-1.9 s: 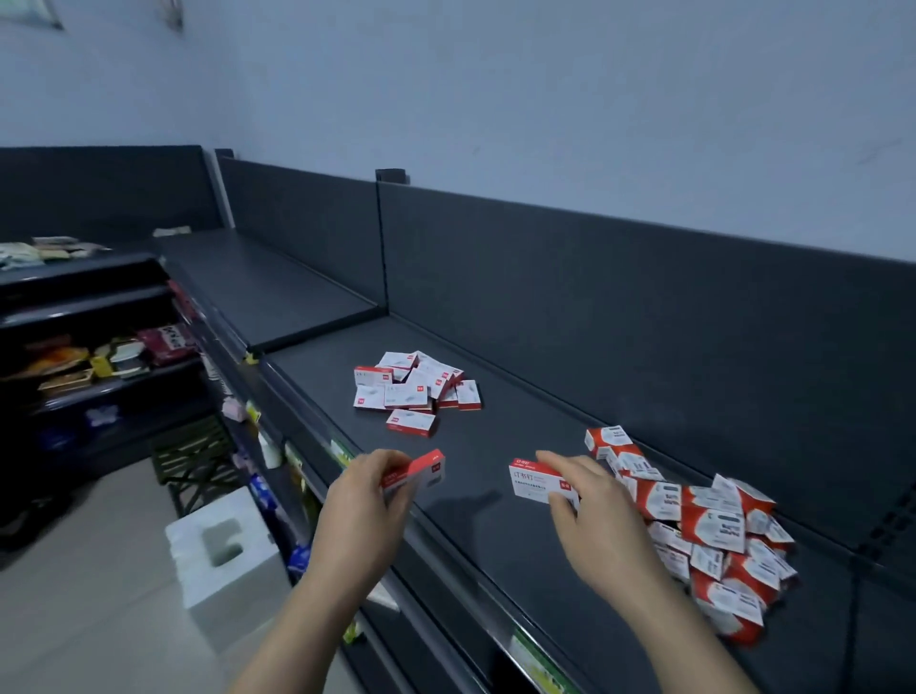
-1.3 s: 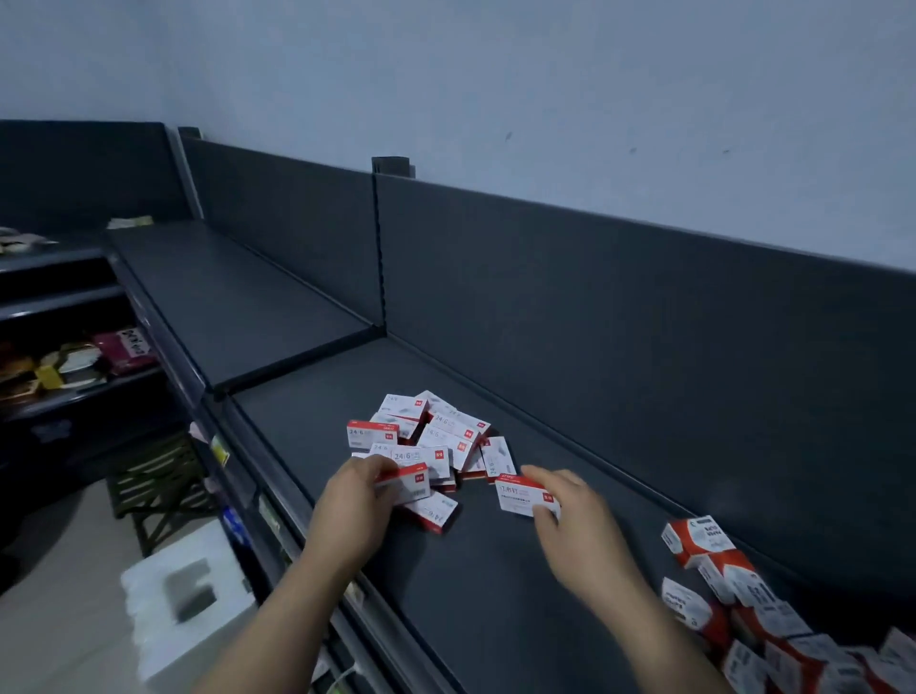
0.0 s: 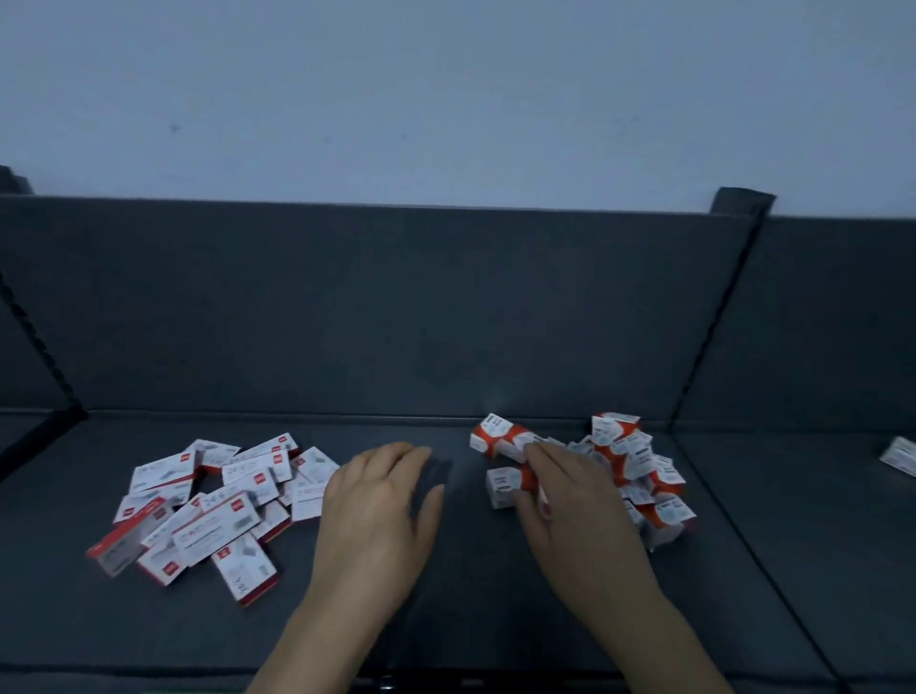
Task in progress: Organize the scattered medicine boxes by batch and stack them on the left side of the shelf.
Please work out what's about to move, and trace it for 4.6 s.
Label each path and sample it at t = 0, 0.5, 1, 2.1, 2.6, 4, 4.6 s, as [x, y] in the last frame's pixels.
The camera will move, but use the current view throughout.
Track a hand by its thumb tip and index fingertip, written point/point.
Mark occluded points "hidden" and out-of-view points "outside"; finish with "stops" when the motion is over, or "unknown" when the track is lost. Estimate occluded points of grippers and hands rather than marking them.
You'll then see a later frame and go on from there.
flat red-white medicine box: hidden outside outside outside outside [437, 589] [307, 527]
flat red-white medicine box: hidden outside outside outside outside [524, 491] [396, 459]
left hand: [434, 491]/[421, 460] [824, 549]/[797, 508] outside outside outside [434, 601]/[414, 571] [290, 521]/[278, 502]
right hand: [519, 499]/[526, 451] outside outside outside outside [543, 490]/[514, 486] [406, 452]/[373, 444]

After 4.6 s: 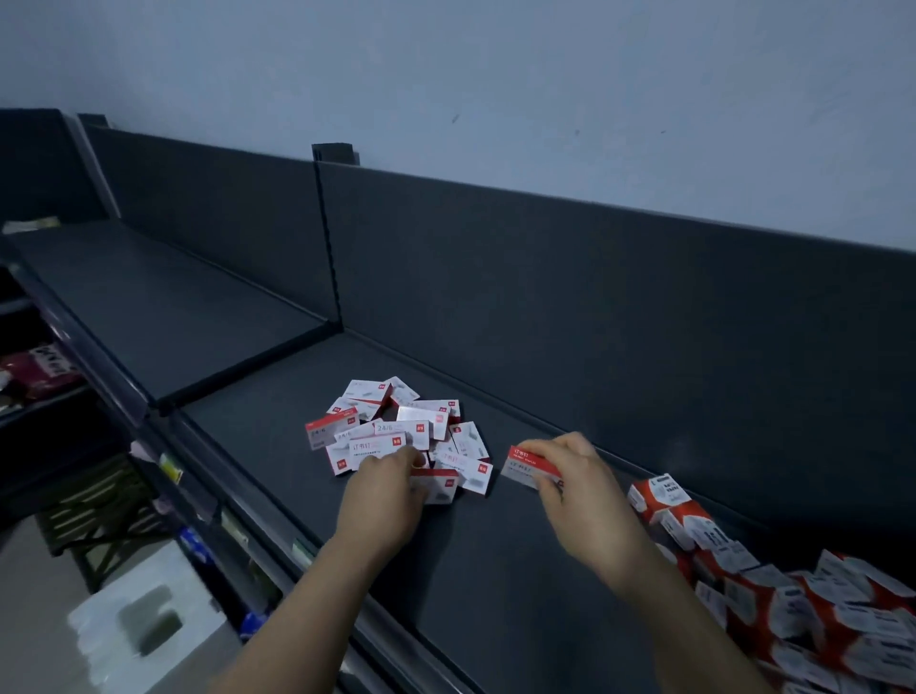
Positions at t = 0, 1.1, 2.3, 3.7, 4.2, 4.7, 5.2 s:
flat red-white medicine box: [531, 468] [462, 431] hidden hidden hidden hidden [473, 437]
left hand: [423, 472]/[422, 452] [415, 434]/[414, 407] outside outside outside outside outside
right hand: [541, 466]/[514, 442] [482, 418]/[487, 393] outside unknown

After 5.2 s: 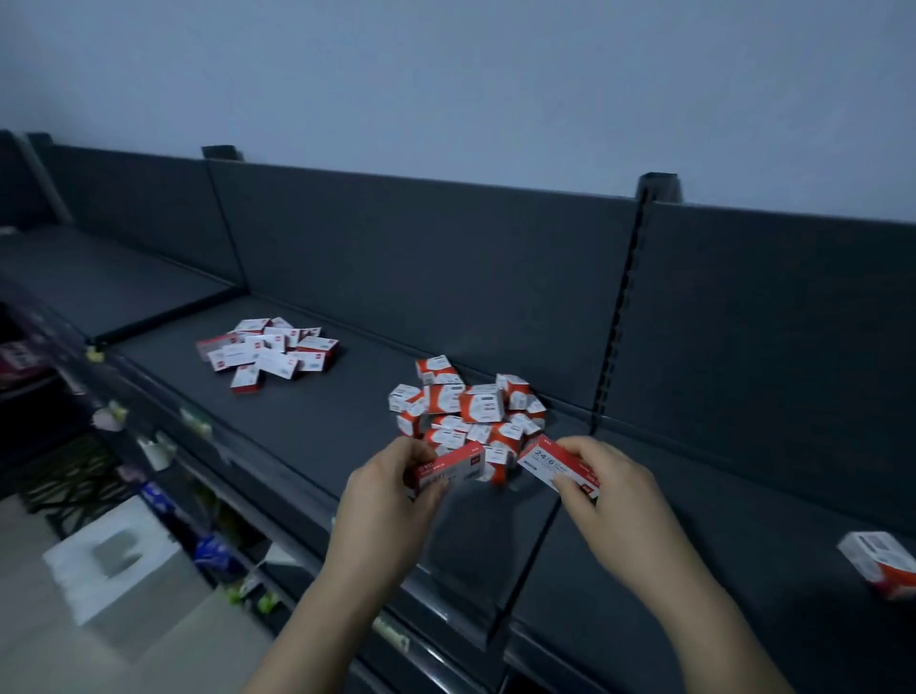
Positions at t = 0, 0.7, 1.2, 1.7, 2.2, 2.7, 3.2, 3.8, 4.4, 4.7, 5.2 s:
flat red-white medicine box: [451, 465] [274, 390] [271, 375] [265, 367] [264, 371] stops
flat red-white medicine box: [558, 468] [368, 367] [330, 357] [304, 339] stops
chunky orange-white medicine box: [879, 562] [879, 562] [879, 562] [879, 562] [879, 562] [879, 562] [879, 562] [879, 562] [878, 588] [775, 559] [493, 470]
chunky orange-white medicine box: outside outside outside outside outside outside outside outside outside [913, 615] [609, 504]
left hand: [448, 477]/[438, 470] [267, 390]/[262, 386] [256, 370]/[260, 368] [251, 355]/[249, 346] [272, 354]/[275, 338] [381, 385]/[389, 368] [610, 512]/[617, 479] [851, 534]/[866, 490] [900, 618]/[886, 576] [805, 587]/[796, 545] [503, 481]/[509, 446]
right hand: [558, 475]/[542, 451] [374, 369]/[361, 356] [331, 358]/[328, 347] [302, 338]/[302, 325] [312, 350]/[320, 321] [439, 410]/[454, 381] [721, 615]/[752, 568] outside outside outside [630, 523]/[592, 495]

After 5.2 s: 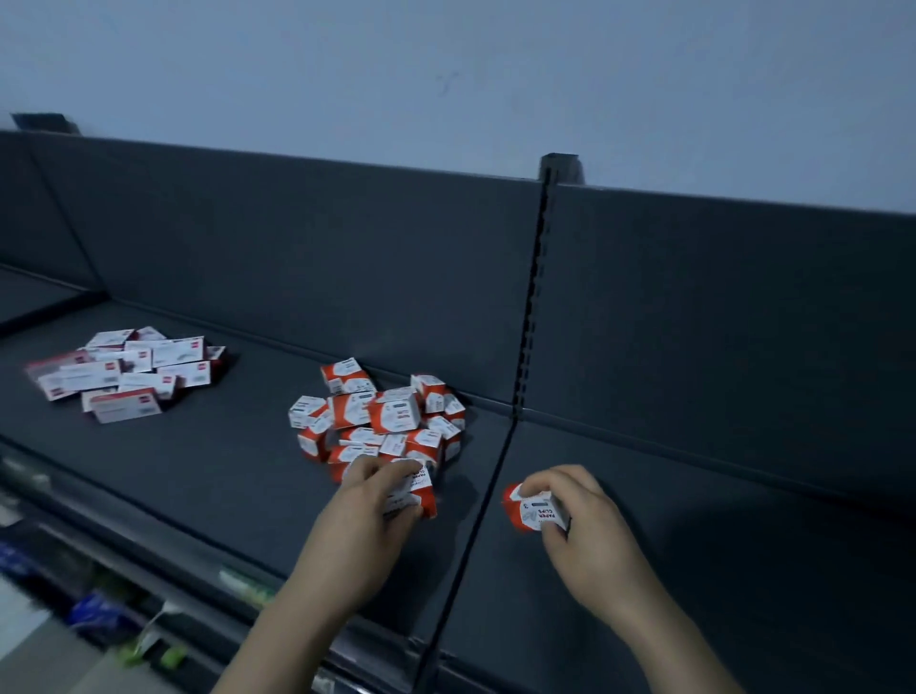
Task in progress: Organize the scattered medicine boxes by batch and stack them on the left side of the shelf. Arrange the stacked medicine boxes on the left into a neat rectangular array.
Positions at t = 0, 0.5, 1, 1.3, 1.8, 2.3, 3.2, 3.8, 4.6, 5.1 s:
flat red-white medicine box: [89, 373] [89, 373] [89, 373] [89, 373] [89, 373] [89, 373] [123, 332] [105, 330] stops
flat red-white medicine box: [145, 348] [145, 348] [145, 348] [145, 348] [145, 348] [145, 348] [153, 312] stops
flat red-white medicine box: [147, 384] [147, 384] [147, 384] [147, 384] [147, 384] [147, 384] [160, 349] [159, 358] [161, 372] [157, 390]
flat red-white medicine box: [213, 355] [213, 355] [213, 355] [213, 355] [213, 355] [213, 355] [214, 333] [199, 321] stops
flat red-white medicine box: [124, 405] [124, 405] [124, 405] [124, 405] [124, 405] [126, 403] [150, 363] [128, 364] [99, 371] [106, 371]
flat red-white medicine box: [178, 351] [178, 351] [178, 351] [178, 351] [178, 351] [178, 351] [177, 317] [138, 317] stops
chunky orange-white medicine box: [409, 488] [344, 474] [342, 462] [339, 462] [339, 462] hidden hidden hidden hidden hidden
chunky orange-white medicine box: [534, 508] [391, 507] [385, 488] [357, 475] [357, 475] hidden hidden hidden hidden hidden
flat red-white medicine box: [188, 373] [188, 373] [188, 373] [188, 373] [188, 373] [188, 373] [200, 344] [192, 349] stops
flat red-white medicine box: [56, 368] [56, 368] [56, 368] [56, 368] [56, 368] [56, 368] [62, 334] stops
left hand: [420, 500]/[425, 459] [342, 478]/[348, 451] [341, 464]/[340, 433] [291, 467]/[291, 437] [106, 420]/[103, 389] [82, 411]/[65, 351] [121, 350]/[124, 317] [108, 357]/[118, 349] [86, 372]/[97, 364] [92, 363]/[102, 358]
right hand: [556, 525]/[516, 504] [396, 506]/[378, 488] [394, 500]/[390, 474] [350, 469]/[360, 428] [161, 402]/[183, 359] [102, 405]/[151, 351] [133, 365]/[166, 327] [152, 377]/[152, 349] [153, 375]/[155, 368] [155, 385]/[154, 383]

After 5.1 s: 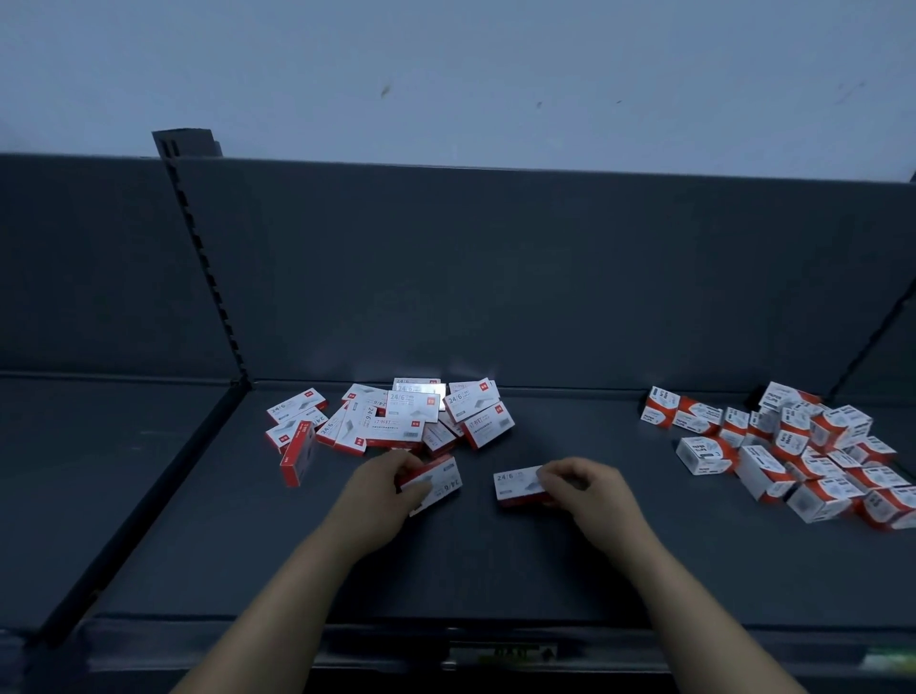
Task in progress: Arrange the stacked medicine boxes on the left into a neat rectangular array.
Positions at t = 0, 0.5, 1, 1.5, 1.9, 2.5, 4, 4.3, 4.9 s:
flat red-white medicine box: [395, 429] [395, 429] [395, 429] [395, 429] [419, 410] [453, 495] [448, 511] stops
flat red-white medicine box: [419, 389] [419, 389] [419, 389] [419, 389] [419, 389] [419, 389] [419, 389] [424, 396] [437, 393]
flat red-white medicine box: [522, 485] [527, 501] [458, 533] [443, 544] stops
flat red-white medicine box: [434, 482] [405, 489] [452, 509] [444, 520] stops
flat red-white medicine box: [472, 398] [472, 398] [472, 398] [472, 398] [472, 398] [472, 398] [472, 398] [470, 411] [506, 413]
flat red-white medicine box: [488, 424] [488, 424] [488, 424] [488, 424] [488, 423] [526, 464] [448, 496] stops
left hand: [430, 477]/[427, 467] [405, 481]/[408, 462] [428, 502]/[445, 493] [390, 431]/[396, 416] [416, 404]/[399, 378] [444, 485]/[445, 480] [408, 414]/[407, 405] [409, 384]/[401, 366] [434, 392]/[432, 379]
right hand: [540, 479]/[535, 477] [540, 511]/[533, 483] [477, 541]/[475, 511] [490, 468]/[492, 450] [472, 443]/[487, 404] [520, 454]/[526, 451] [496, 417]/[487, 401] [471, 424]/[469, 397] [513, 422]/[514, 414]

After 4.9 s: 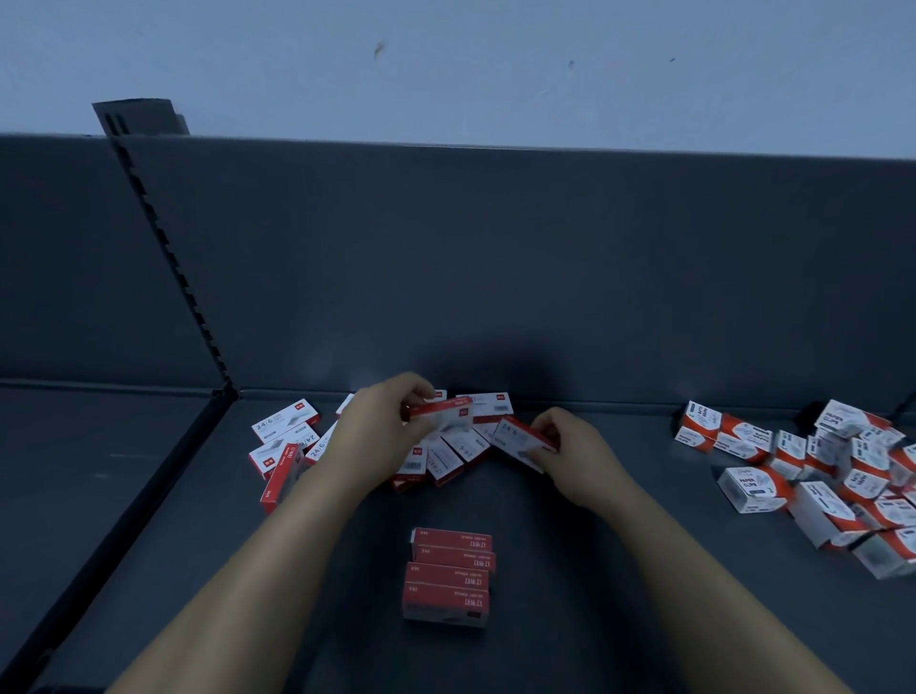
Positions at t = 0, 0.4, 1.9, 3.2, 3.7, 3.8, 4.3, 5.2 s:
flat red-white medicine box: [454, 557] [454, 557] [450, 586] [456, 615] stops
flat red-white medicine box: [442, 415] [461, 531] [448, 556] [457, 574] stops
flat red-white medicine box: [445, 604] [445, 604] [447, 642] [458, 668] stops
flat red-white medicine box: [485, 405] [485, 405] [485, 405] [485, 405] [485, 405] [485, 405] [475, 415] [584, 561]
flat red-white medicine box: [447, 577] [447, 577] [448, 614] [457, 639] stops
flat red-white medicine box: [522, 442] [523, 465] [445, 545] [457, 555] stops
flat red-white medicine box: [451, 539] [451, 539] [449, 571] [456, 594] stops
flat red-white medicine box: [411, 461] [411, 461] [411, 461] [411, 461] [411, 461] [411, 461] [404, 454] [435, 494]
left hand: [438, 415]/[436, 400] [442, 510]/[463, 506] [406, 580]/[423, 533] [388, 553]/[399, 508] [374, 459]/[372, 424] [384, 468]/[384, 421] [403, 464]/[399, 423] [420, 469]/[437, 490]
right hand: [529, 446]/[530, 437] [537, 468]/[531, 456] [480, 563]/[477, 514] [520, 555]/[509, 539] [507, 453]/[499, 420] [501, 437]/[492, 412] [473, 428]/[481, 407] [581, 560]/[566, 527]

